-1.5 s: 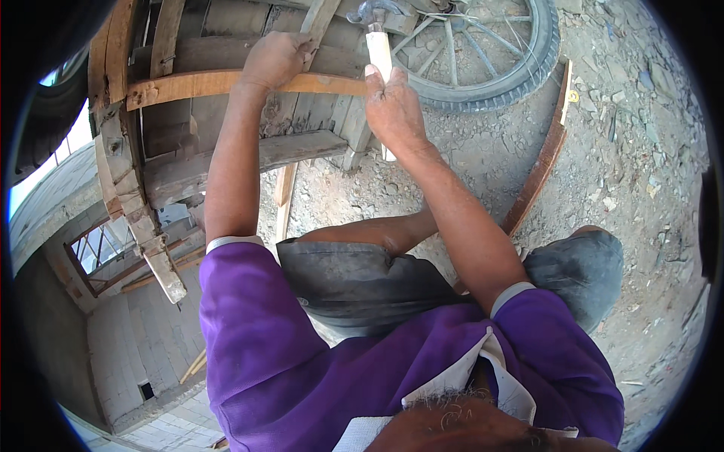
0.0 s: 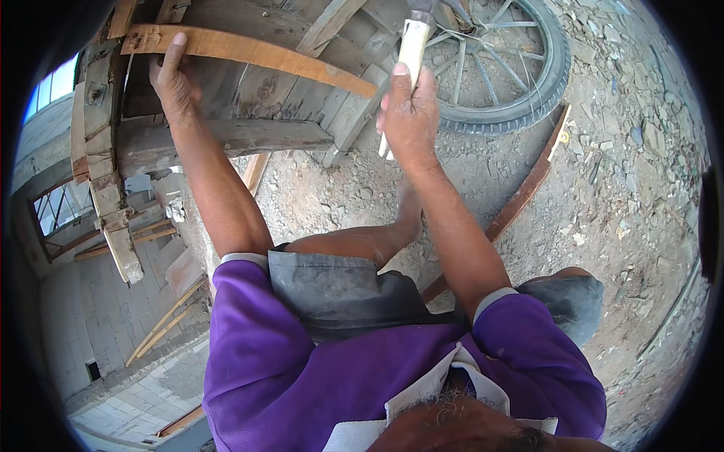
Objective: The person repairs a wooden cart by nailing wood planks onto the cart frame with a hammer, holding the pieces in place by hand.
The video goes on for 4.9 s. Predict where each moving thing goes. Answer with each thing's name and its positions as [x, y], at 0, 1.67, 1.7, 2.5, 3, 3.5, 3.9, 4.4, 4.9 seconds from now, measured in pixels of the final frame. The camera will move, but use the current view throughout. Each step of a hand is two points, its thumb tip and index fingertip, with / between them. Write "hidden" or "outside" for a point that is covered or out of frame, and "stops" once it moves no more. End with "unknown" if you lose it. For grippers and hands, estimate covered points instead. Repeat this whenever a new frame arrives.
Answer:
claw hammer with white handle: [409, 59] [368, 83] [371, 81] [402, 66] [446, 73] [377, 70] [391, 59] [432, 70] [375, 68]
right hand: [393, 68]/[393, 76] [379, 86]/[384, 93] [362, 90]/[371, 100] [370, 87]/[379, 94] [418, 74]/[415, 81] [361, 81]/[371, 92] [366, 77]/[377, 88] [401, 74]/[400, 75] [360, 87]/[368, 103]

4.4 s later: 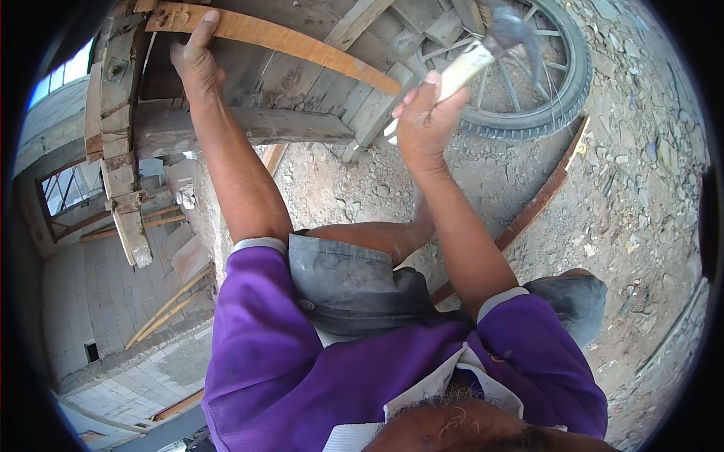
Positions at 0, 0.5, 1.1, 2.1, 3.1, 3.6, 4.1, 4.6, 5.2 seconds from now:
claw hammer with white handle: [460, 72] [403, 67] [381, 85] [385, 85] [409, 69] [544, 47] [631, 203] [617, 214] [613, 203]
left hand: [207, 17]/[195, 9] [214, 22]/[196, 11] [227, 9]/[207, 1] [220, 12]/[201, 3] [222, 9]/[203, 0] [214, 17]/[195, 9] [215, 14]/[193, 10] [214, 17]/[197, 14] [223, 19]/[216, 10]
right hand: [430, 74]/[428, 75] [386, 84]/[393, 101] [374, 101]/[389, 106] [373, 94]/[392, 98] [395, 87]/[408, 89] [535, 54]/[547, 70] [621, 215]/[626, 224] [616, 234]/[617, 232] [617, 221]/[618, 220]

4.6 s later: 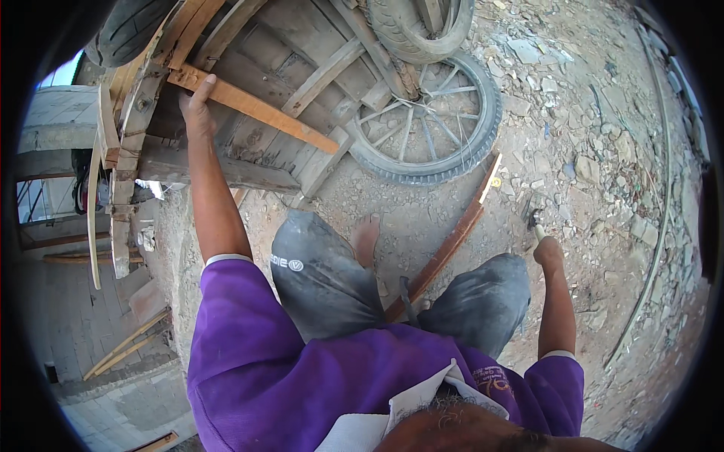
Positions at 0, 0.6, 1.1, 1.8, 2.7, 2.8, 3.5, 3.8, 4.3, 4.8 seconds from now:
claw hammer with white handle: [540, 232] [535, 223] [538, 226] [531, 220] [497, 241] [480, 241] [461, 214] [452, 201] [433, 178] [322, 229]
left hand: [211, 76]/[196, 68] [218, 81]/[212, 69] [240, 68]/[231, 62] [224, 84]/[225, 75] [227, 75]/[227, 66] [224, 75]/[225, 67] [196, 151]/[186, 120] [101, 238]/[97, 237] [115, 219]/[124, 217] [129, 231]/[122, 225]
right hand: [541, 248]/[543, 247] [540, 237]/[542, 236] [544, 239]/[546, 240] [533, 237]/[535, 234] [487, 261]/[492, 262] [478, 259]/[484, 257] [468, 249]/[474, 245] [462, 244]/[469, 241] [445, 198]/[449, 192] [343, 238]/[344, 231]

